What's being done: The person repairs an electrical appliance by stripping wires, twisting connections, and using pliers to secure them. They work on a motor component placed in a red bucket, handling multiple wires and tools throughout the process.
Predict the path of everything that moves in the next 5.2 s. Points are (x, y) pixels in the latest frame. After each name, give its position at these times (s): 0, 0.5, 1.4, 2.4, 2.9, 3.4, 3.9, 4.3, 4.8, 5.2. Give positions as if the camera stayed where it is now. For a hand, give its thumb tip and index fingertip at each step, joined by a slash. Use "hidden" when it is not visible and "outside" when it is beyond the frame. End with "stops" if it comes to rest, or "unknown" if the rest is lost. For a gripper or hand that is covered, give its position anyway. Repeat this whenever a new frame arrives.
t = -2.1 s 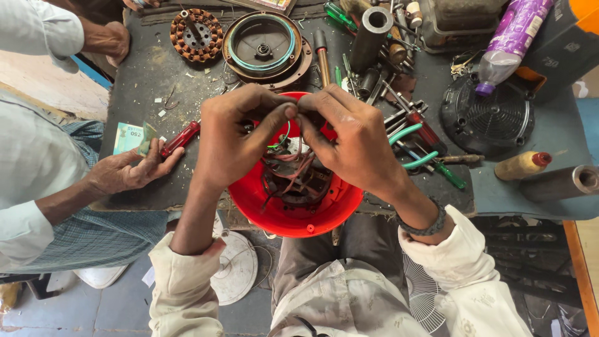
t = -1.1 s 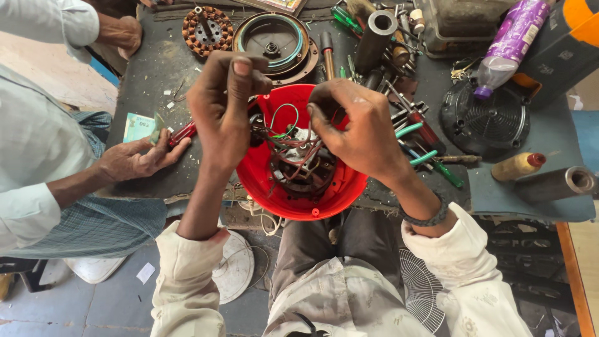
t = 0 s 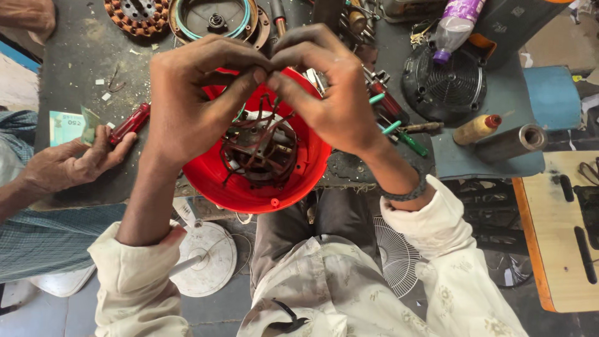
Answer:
small knife with orange handle: hidden (322, 67) (322, 67) (313, 62) (309, 48) (331, 57) (289, 79) (325, 81) (290, 88) (281, 84)
green insulated wire: (269, 75) (297, 98) (302, 83) (296, 95) (297, 95) (289, 75) (296, 88) (301, 94) (300, 95) (298, 99)
left hand: (256, 72)/(262, 61) (286, 85)/(294, 71) (291, 89)/(296, 88) (288, 104)/(293, 92) (289, 102)/(294, 93) (282, 82)/(284, 73) (288, 94)/(294, 83) (292, 96)/(294, 93) (289, 97)/(297, 92) (294, 107)/(296, 93)
right hand: (273, 78)/(276, 64) (434, 101)/(431, 93) (369, 102)/(371, 96) (302, 78)/(315, 74) (311, 36)/(316, 31) (348, 87)/(334, 71) (312, 90)/(300, 78) (339, 70)/(324, 66) (317, 101)/(307, 73) (307, 90)/(299, 86)

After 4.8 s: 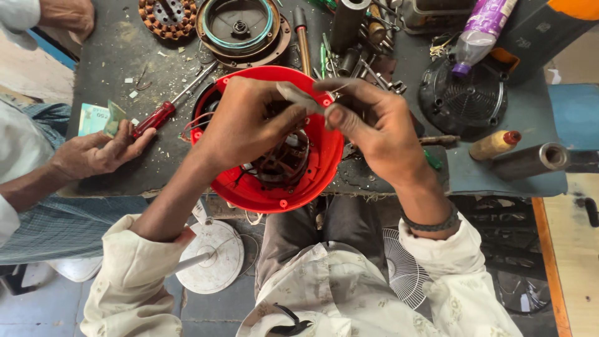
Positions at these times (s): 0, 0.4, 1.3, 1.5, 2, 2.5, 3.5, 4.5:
small knife with orange handle: (307, 101) (298, 96) (305, 104) (302, 101) (364, 75) (298, 106) (326, 86) (307, 110)
green insulated wire: (316, 108) (314, 111) (320, 119) (321, 122) (320, 124) (324, 128) stops
left hand: (305, 108)/(314, 104) (309, 118)/(312, 105) (311, 120)/(317, 110) (310, 129)/(313, 116) (313, 128)/(308, 119) (313, 133)/(315, 118) (318, 133)/(304, 124) (320, 134)/(306, 123)
right hand: (332, 114)/(325, 87) (323, 103)/(315, 99) (342, 119)/(333, 94) (332, 112)/(323, 101) (400, 91)/(393, 75) (338, 117)/(324, 107) (370, 94)/(362, 84) (356, 122)/(351, 88)

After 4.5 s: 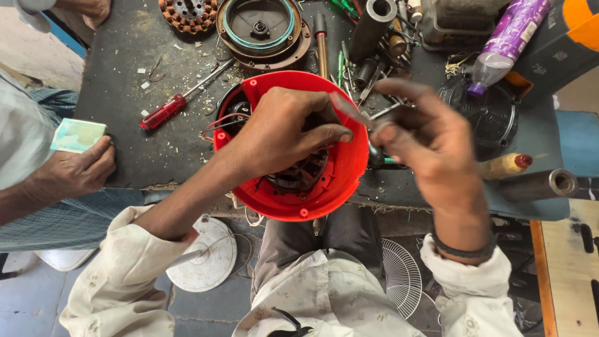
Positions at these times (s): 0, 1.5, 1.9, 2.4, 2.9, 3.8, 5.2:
small knife with orange handle: (358, 114) (338, 116) (352, 118) (357, 108) (384, 100) hidden hidden
green insulated wire: (350, 134) (351, 132) (350, 133) (350, 131) (351, 131) (348, 122) (321, 102)
left hand: (345, 138)/(331, 126) (342, 138)/(342, 128) (345, 138)/(333, 125) (345, 134)/(336, 124) (344, 134)/(332, 123) (348, 136)/(332, 125) (248, 131)/(247, 102)
right hand: (385, 129)/(382, 94) (363, 126)/(352, 113) (383, 126)/(379, 97) (381, 116)/(370, 105) (394, 110)/(394, 93) (351, 110)/(346, 104) (319, 68)/(310, 69)

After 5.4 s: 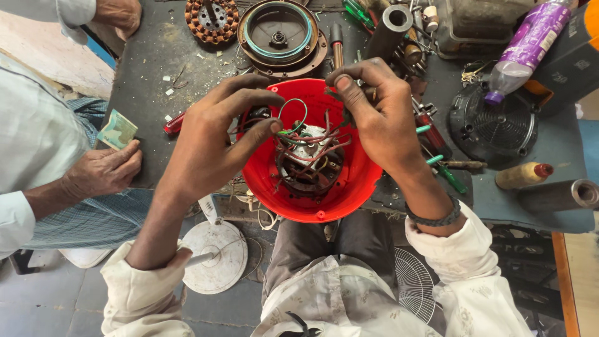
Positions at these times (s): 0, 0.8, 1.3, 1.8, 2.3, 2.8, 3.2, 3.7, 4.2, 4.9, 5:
left hand: (275, 128)/(275, 98) (290, 108)/(285, 52) (286, 104)/(258, 20) (301, 107)/(248, 34) (321, 107)/(297, 32) (322, 111)/(300, 37) (326, 115)/(304, 57) (303, 89)/(267, 30) (304, 91)/(271, 31) (311, 159)/(307, 124) (304, 165)/(302, 134)

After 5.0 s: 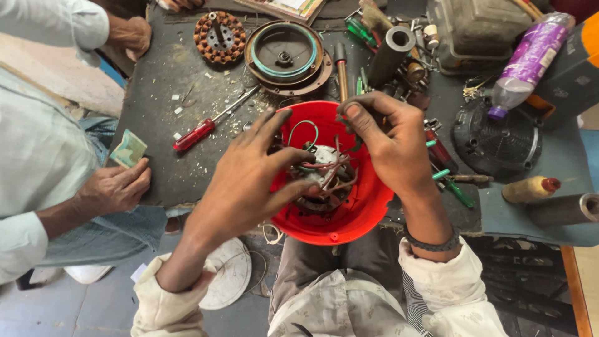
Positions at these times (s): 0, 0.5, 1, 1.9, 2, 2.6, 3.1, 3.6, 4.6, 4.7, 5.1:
green insulated wire: (355, 139) (347, 140) (301, 171) (279, 176) (277, 179) (274, 177) (273, 183) (281, 172) (278, 178) stops
left hand: (309, 187)/(306, 156) (264, 163)/(273, 144) (258, 207)/(268, 188) (268, 159)/(267, 142) (268, 159)/(265, 144) (257, 144)/(258, 132) (268, 163)/(265, 150) (264, 191)/(272, 165) (269, 194)/(269, 178) (269, 198)/(271, 180) (258, 192)/(255, 182)
right hand: (350, 110)/(342, 112) (344, 108)/(335, 108) (320, 117)/(312, 101) (296, 128)/(290, 119) (296, 124)/(294, 114) (292, 120)/(294, 111) (288, 136)/(293, 129) (300, 106)/(297, 100) (299, 121)/(288, 115) (299, 123)/(287, 119) (290, 132)/(276, 127)

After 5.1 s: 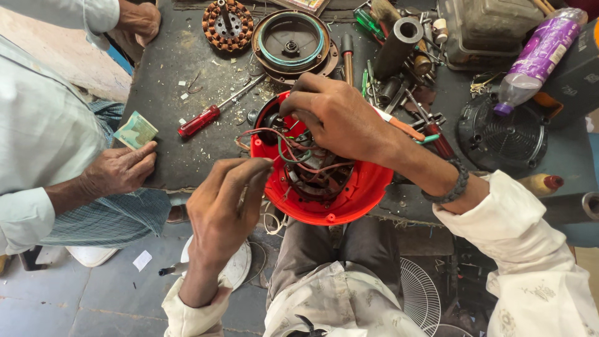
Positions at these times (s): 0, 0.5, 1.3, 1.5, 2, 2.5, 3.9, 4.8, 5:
left hand: (265, 171)/(263, 160) (241, 162)/(240, 153) (273, 113)/(271, 102) (271, 114)/(271, 102) (262, 110)/(269, 88) (261, 113)/(268, 93) (274, 120)/(280, 105) stops
right hand: (298, 116)/(284, 110) (299, 111)/(282, 107) (296, 113)/(272, 85) (298, 115)/(274, 88) (292, 109)/(270, 71) (302, 114)/(275, 73) (300, 101)/(286, 87) (299, 116)/(287, 107) (297, 118)/(286, 109)

